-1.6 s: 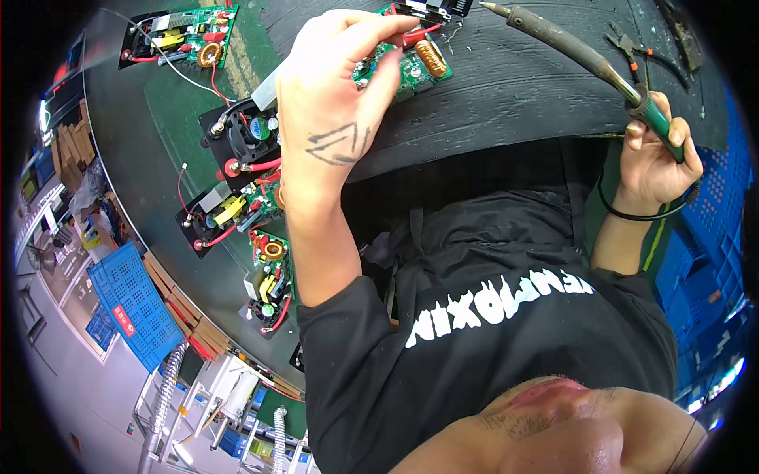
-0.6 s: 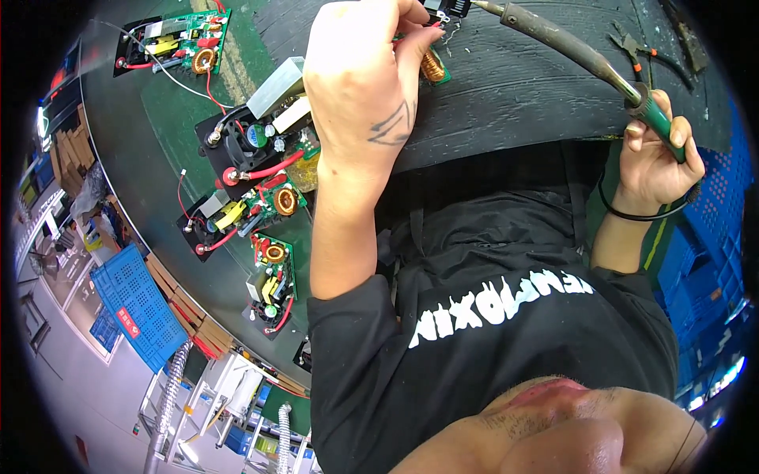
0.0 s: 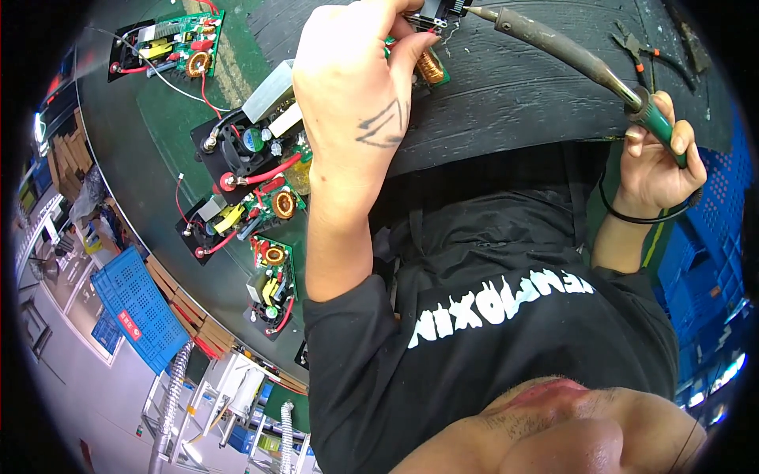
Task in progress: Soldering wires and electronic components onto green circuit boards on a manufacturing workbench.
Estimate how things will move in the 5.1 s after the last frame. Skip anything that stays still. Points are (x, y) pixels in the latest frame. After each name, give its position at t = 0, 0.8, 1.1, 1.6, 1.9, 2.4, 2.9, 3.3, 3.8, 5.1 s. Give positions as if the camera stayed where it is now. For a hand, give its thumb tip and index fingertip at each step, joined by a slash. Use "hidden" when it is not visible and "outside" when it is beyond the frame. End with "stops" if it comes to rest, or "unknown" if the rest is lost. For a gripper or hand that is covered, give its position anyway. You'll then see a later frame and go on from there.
green-handled soldering iron: (595, 69) (605, 74) (609, 74) (611, 76) (609, 75) (608, 72) (618, 75) (617, 68) (616, 68) (624, 69)
black socket panel: (439, 12) (443, 8) (434, 2) (430, 3) (430, 4) (425, 2) outside outside outside outside
left hand: (418, 33)/outside (410, 34)/(406, 2) (409, 25)/outside (404, 24)/outside (385, 30)/outside (364, 11)/(372, 5) (368, 21)/(367, 15) (396, 22)/(390, 10) outside (368, 42)/(385, 25)
right hand: (697, 148)/(680, 153) (703, 160)/(685, 163) (703, 163)/(687, 167) (703, 165)/(686, 169) (701, 163)/(685, 167) (702, 161)/(686, 164) (707, 169)/(691, 172) (707, 163)/(692, 164) (706, 160)/(691, 163) (709, 167)/(694, 168)

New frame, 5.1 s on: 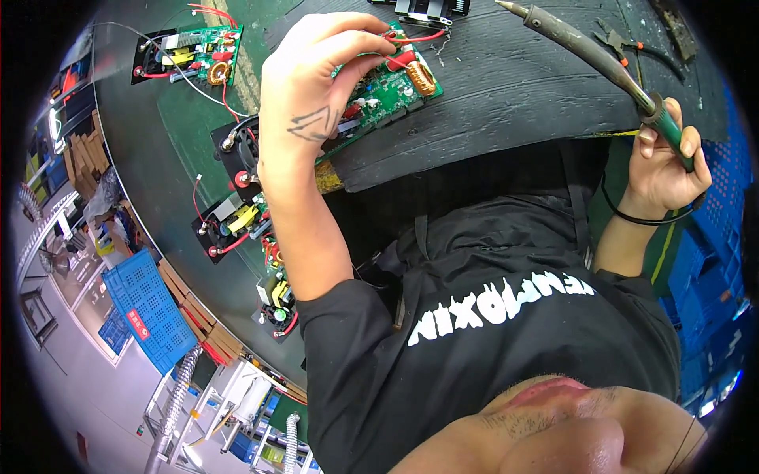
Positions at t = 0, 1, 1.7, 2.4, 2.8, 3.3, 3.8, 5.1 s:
green-handled soldering iron: (612, 68) (602, 66) (587, 75) (577, 77) stops
left hand: (370, 55)/(383, 40) (434, 35)/(433, 23) (435, 38)/(432, 27) (437, 39)/(435, 28) (438, 41)/(433, 26) (437, 40)/(433, 23) (439, 37)/(436, 20) unknown
right hand: (704, 154)/(688, 156) (699, 146)/(682, 147) (694, 147)/(674, 149) (688, 147)/(663, 149) (688, 149)/(663, 152) stops

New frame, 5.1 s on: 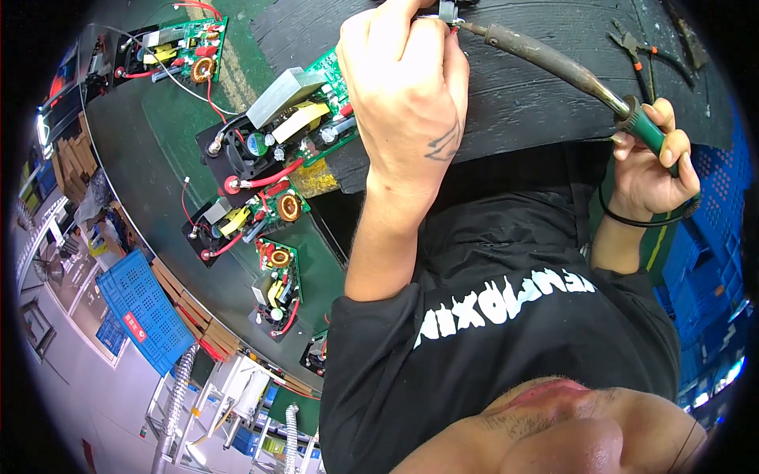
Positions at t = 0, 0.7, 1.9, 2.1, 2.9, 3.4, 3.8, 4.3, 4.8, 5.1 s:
green-handled soldering iron: (584, 78) (592, 79) (615, 75) (614, 75) (612, 76) (610, 74) (610, 70) (599, 66) (597, 67) (591, 71)
black socket panel: hidden (432, 12) (416, 7) (419, 6) (419, 5) (400, 0) stops
right hand: (692, 163)/(667, 164) (694, 166)/(671, 170) (704, 176)/(684, 175) (703, 176)/(683, 176) (703, 173)/(682, 173) (703, 170)/(684, 172) (707, 168)/(687, 170) (708, 164)/(688, 167) (709, 166)/(689, 166) (707, 167)/(685, 171)

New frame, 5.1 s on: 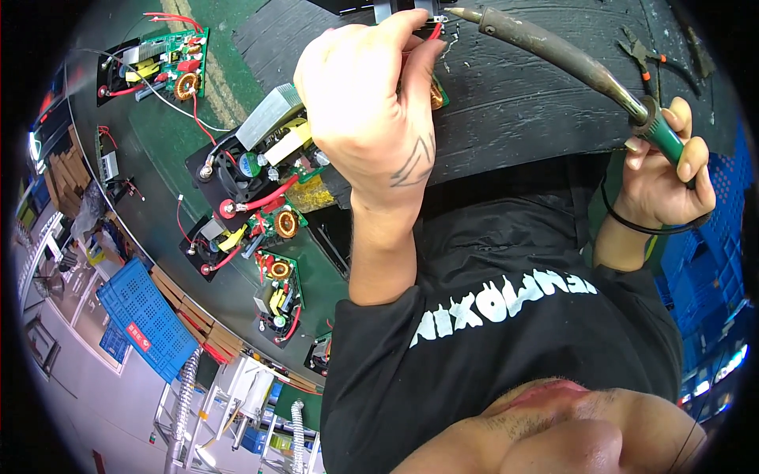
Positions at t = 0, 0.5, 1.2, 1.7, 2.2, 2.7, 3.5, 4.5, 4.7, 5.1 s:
green-handled soldering iron: (593, 73) (589, 76) (590, 76) (591, 75) (589, 75) (596, 73) (607, 69) (615, 60) (634, 66) (638, 41)
green circuit board with red wires: (306, 135) (306, 135) (306, 135) (306, 135) (306, 135) (306, 135) (306, 135) (317, 146) (303, 208) (182, 356)
black socket panel: (391, 8) (391, 8) (391, 8) (414, 7) (413, 7) (413, 7) (417, 8) outside (474, 58) hidden
left hand: (426, 37)/(419, 8) (431, 41)/(425, 21) (427, 40)/(430, 27) (420, 35)/(423, 17) (421, 35)/(422, 17) (416, 35)/(420, 19) (415, 32)/(417, 19) (356, 120)/(284, 83) (359, 144)/(260, 138) (196, 282)/(151, 319)
right hand: (709, 176)/(686, 181) (707, 172)/(682, 177) (707, 169)/(682, 178) (708, 170)/(684, 178) (707, 171)/(683, 178) (709, 173)/(688, 177) (710, 174)/(690, 177) (705, 164)/(685, 162) (710, 169)/(694, 165) (715, 152)/(701, 145)

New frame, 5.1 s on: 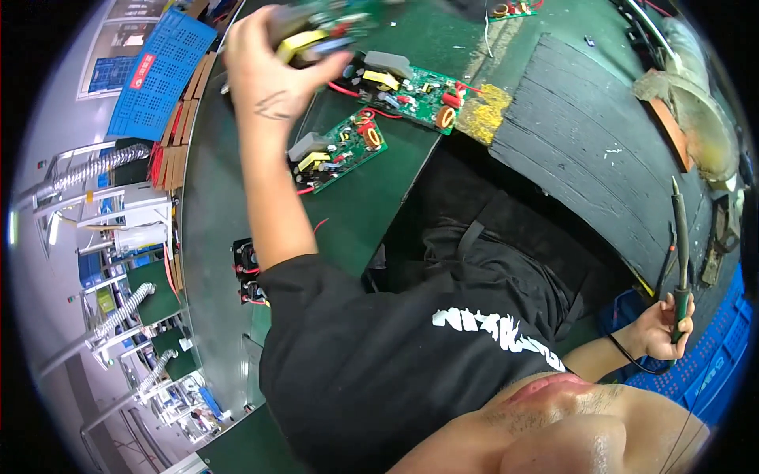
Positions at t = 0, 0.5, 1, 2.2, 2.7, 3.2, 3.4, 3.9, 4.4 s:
green-handled soldering iron: (682, 249) (689, 223) (677, 203) (690, 236) hidden hidden hidden (713, 201) (694, 316)
green circuit board with red wires: (320, 30) (216, 176) hidden (216, 253) stops
green circuit board with red wires: (276, 32) (276, 32) (276, 32) (497, 12) (512, 14) (505, 3) (505, 8) (477, 45) hidden
left hand: (338, 55)/(275, 12) (224, 172)/(206, 185) (248, 85)/(222, 62) (478, 6)/outside (504, 7)/outside (492, 11)/outside (499, 20)/(500, 7) (497, 70)/(499, 61) (473, 9)/outside
right hand: (685, 340)/(680, 328) (701, 316)/(695, 304) (701, 302)/(689, 294) (697, 331)/(694, 318) (712, 150)/(697, 135) (679, 76)/(660, 67) (696, 84)/(678, 73) (727, 310)/(721, 296) (692, 372)/(681, 363)

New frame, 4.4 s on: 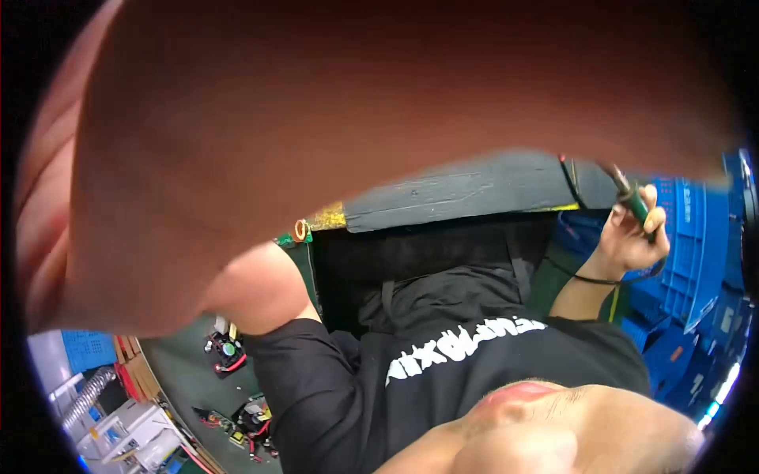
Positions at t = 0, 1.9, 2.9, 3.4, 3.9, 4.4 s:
green-handled soldering iron: (629, 196) (622, 192) (627, 199) (620, 196) (610, 198) (600, 185)
black socket panel: hidden hidden (374, 52) (418, 109) (430, 97) (422, 94)
left hand: (257, 151)/(261, 128) (412, 7)/outside (365, 51)/(355, 27) (395, 102)/(407, 85) (395, 83)/(402, 74) (393, 68)/(401, 56)
right hand: (663, 234)/(647, 237) (668, 258)/(653, 258) (667, 269)/(653, 270) (664, 269)/(650, 268) (658, 265)/(643, 264) (656, 248)/(639, 249)

